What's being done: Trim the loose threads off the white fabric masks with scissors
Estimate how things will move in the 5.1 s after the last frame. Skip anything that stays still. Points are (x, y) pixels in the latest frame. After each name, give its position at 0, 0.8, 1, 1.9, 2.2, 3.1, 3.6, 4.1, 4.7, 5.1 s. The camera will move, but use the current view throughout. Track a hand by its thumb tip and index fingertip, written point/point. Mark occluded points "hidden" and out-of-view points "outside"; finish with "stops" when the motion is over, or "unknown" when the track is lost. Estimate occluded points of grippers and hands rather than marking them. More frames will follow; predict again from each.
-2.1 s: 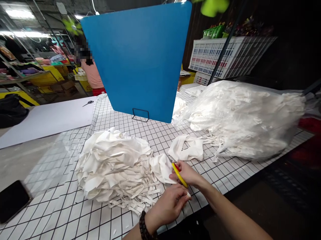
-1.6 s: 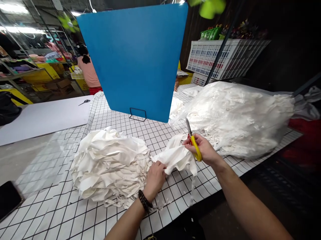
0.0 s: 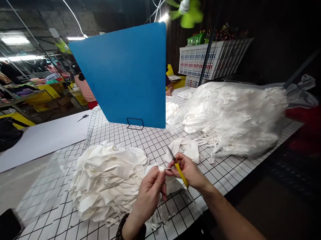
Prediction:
yellow and red scissors: (178, 167) (181, 186) (179, 187) (179, 190) (181, 190) (196, 167) (184, 161) (203, 165) (196, 176) (170, 176)
white fabric mask: (168, 179) (166, 188) (166, 191) (166, 188) (167, 187) (170, 184) (112, 171) (112, 171) (112, 171) hidden
white fabric mask: (185, 149) (185, 149) (185, 149) (185, 149) (185, 149) (185, 149) (185, 149) (178, 166) (177, 166) (166, 177)
left hand: (164, 173)/(171, 178) (160, 178)/(165, 189) (161, 180)/(165, 191) (163, 180)/(167, 188) (164, 182)/(168, 191) (153, 174)/(158, 182) (99, 138)/(93, 145) (187, 187)/(187, 181) (180, 173)/(182, 176) (166, 187)/(168, 187)
right hand: (170, 174)/(176, 165) (174, 199)/(182, 181) (174, 197)/(180, 181) (173, 195)/(183, 186) (177, 194)/(185, 188) (185, 170)/(193, 170) (182, 166)/(184, 163) (198, 166)/(202, 164) (188, 179)/(193, 173) (166, 179)/(165, 175)

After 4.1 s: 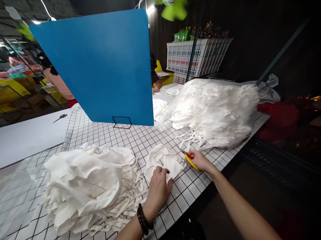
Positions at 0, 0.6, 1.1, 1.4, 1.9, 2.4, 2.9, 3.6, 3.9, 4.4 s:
yellow and red scissors: (189, 159) (182, 170) (156, 173) (161, 175) (172, 183) (170, 185) (171, 186) (172, 188) (181, 174) (160, 160)
white fabric mask: (164, 163) (161, 163) (153, 174) (147, 174) (149, 171) (147, 171) (147, 171) (148, 171) (148, 173) (152, 177)
left hand: (174, 181)/(173, 176) (166, 170)/(169, 172) (151, 185)/(155, 185) (145, 180)/(150, 188) (150, 181)/(154, 188) (151, 183)/(156, 189) (153, 184)/(156, 193) (154, 186)/(158, 195) (153, 185)/(158, 190) (140, 191)/(146, 195)
right hand: (185, 160)/(188, 158) (174, 174)/(179, 167) (151, 177)/(151, 174) (152, 178)/(155, 173) (166, 191)/(174, 179) (164, 192)/(172, 181) (165, 191)/(175, 185) (167, 191)/(177, 188) (171, 177)/(179, 177) (159, 164)/(159, 158)

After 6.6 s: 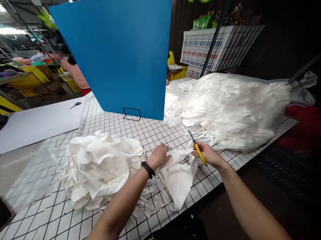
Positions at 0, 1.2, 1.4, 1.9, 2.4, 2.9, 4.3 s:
yellow and red scissors: (197, 147) (172, 162) (170, 162) (171, 167) (182, 158) (180, 155) (185, 175)
white fabric mask: (179, 176) (169, 163) (170, 160) (169, 159) (172, 164) (173, 165) (168, 164)
left hand: (168, 156)/(169, 151) (155, 164)/(155, 159) (167, 168)/(160, 163) (157, 164)/(155, 165) (150, 168)/(151, 163) (174, 180)/(174, 183) (165, 172)/(169, 177)
right hand: (191, 154)/(195, 150) (168, 168)/(169, 161) (166, 170)/(168, 163) (167, 173)/(169, 166) (179, 162)/(177, 155) (175, 157)/(174, 152) (182, 182)/(188, 173)

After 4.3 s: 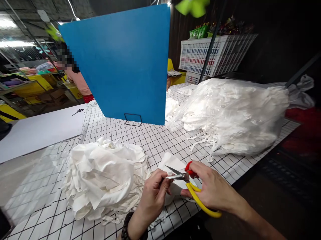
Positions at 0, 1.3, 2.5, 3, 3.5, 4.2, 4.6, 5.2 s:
yellow and red scissors: (190, 182) (190, 189) (200, 148) (211, 125) (198, 139) (195, 160) (212, 152) (188, 136)
white fabric mask: (172, 170) (171, 171) hidden (110, 158) (110, 158) (110, 158) (110, 158) hidden
bunch of white fabric masks: hidden hidden (214, 131) (213, 125) (209, 140) (196, 152) (198, 156) (198, 148)
left hand: (169, 178)/(173, 184) (172, 185)/(176, 192) unknown
right hand: (186, 189)/(192, 180) (187, 195)/(195, 189) (201, 150)/(202, 147) (208, 126)/(211, 122) (200, 141)/(197, 138) (195, 161)/(195, 156) (202, 152)/(208, 149) (176, 147)/(182, 141)

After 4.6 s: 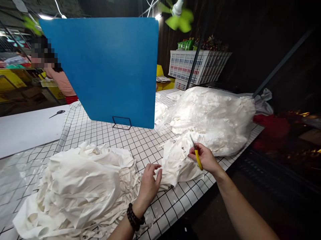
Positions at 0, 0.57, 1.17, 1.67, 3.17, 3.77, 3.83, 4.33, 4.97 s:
yellow and red scissors: (197, 153) (174, 138) (180, 164) (174, 163) (172, 166) (178, 182) (178, 183) (177, 185) (178, 186)
bunch of white fabric masks: (185, 157) (184, 149) stops
white fabric mask: (172, 167) (171, 171) (165, 172) (165, 174) (163, 166) (167, 165) stops
left hand: (161, 170)/(161, 166) (168, 163)/(167, 159) (155, 164)/(157, 164) (158, 170)/(161, 177) (153, 172)/(156, 177) (159, 176)/(163, 182) (159, 177)/(163, 184) (160, 179)/(165, 188) (161, 181)/(165, 189)
right hand: (188, 153)/(193, 151) (163, 150)/(169, 143) (174, 170)/(175, 161) (169, 167)/(172, 161) (167, 172)/(167, 163) (173, 194)/(181, 181) (172, 194)/(181, 181) (170, 197)/(179, 184) (174, 192)/(183, 187)

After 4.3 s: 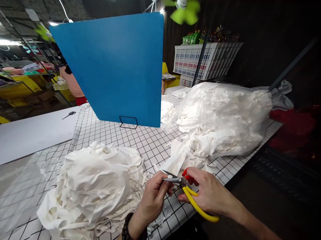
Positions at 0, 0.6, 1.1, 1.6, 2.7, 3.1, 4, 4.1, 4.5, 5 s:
yellow and red scissors: (187, 186) (188, 187) (193, 185) hidden (184, 195) (177, 164) (186, 178) (185, 180) (185, 183) (186, 184)
white fabric mask: (175, 165) (175, 164) (175, 165) (174, 169) (174, 169) (162, 172) (163, 169) stops
left hand: (169, 179)/(174, 188) (171, 181)/(174, 189) (170, 182)/(174, 189) (149, 176)/(152, 182) (159, 162)/(167, 163) (169, 175)/(174, 179) (165, 174)/(170, 178) (166, 175)/(171, 181) (169, 179)/(171, 187) (170, 179)/(173, 186)
right hand: (180, 198)/(189, 185) (185, 193)/(193, 188) (187, 188)/(197, 185) unknown

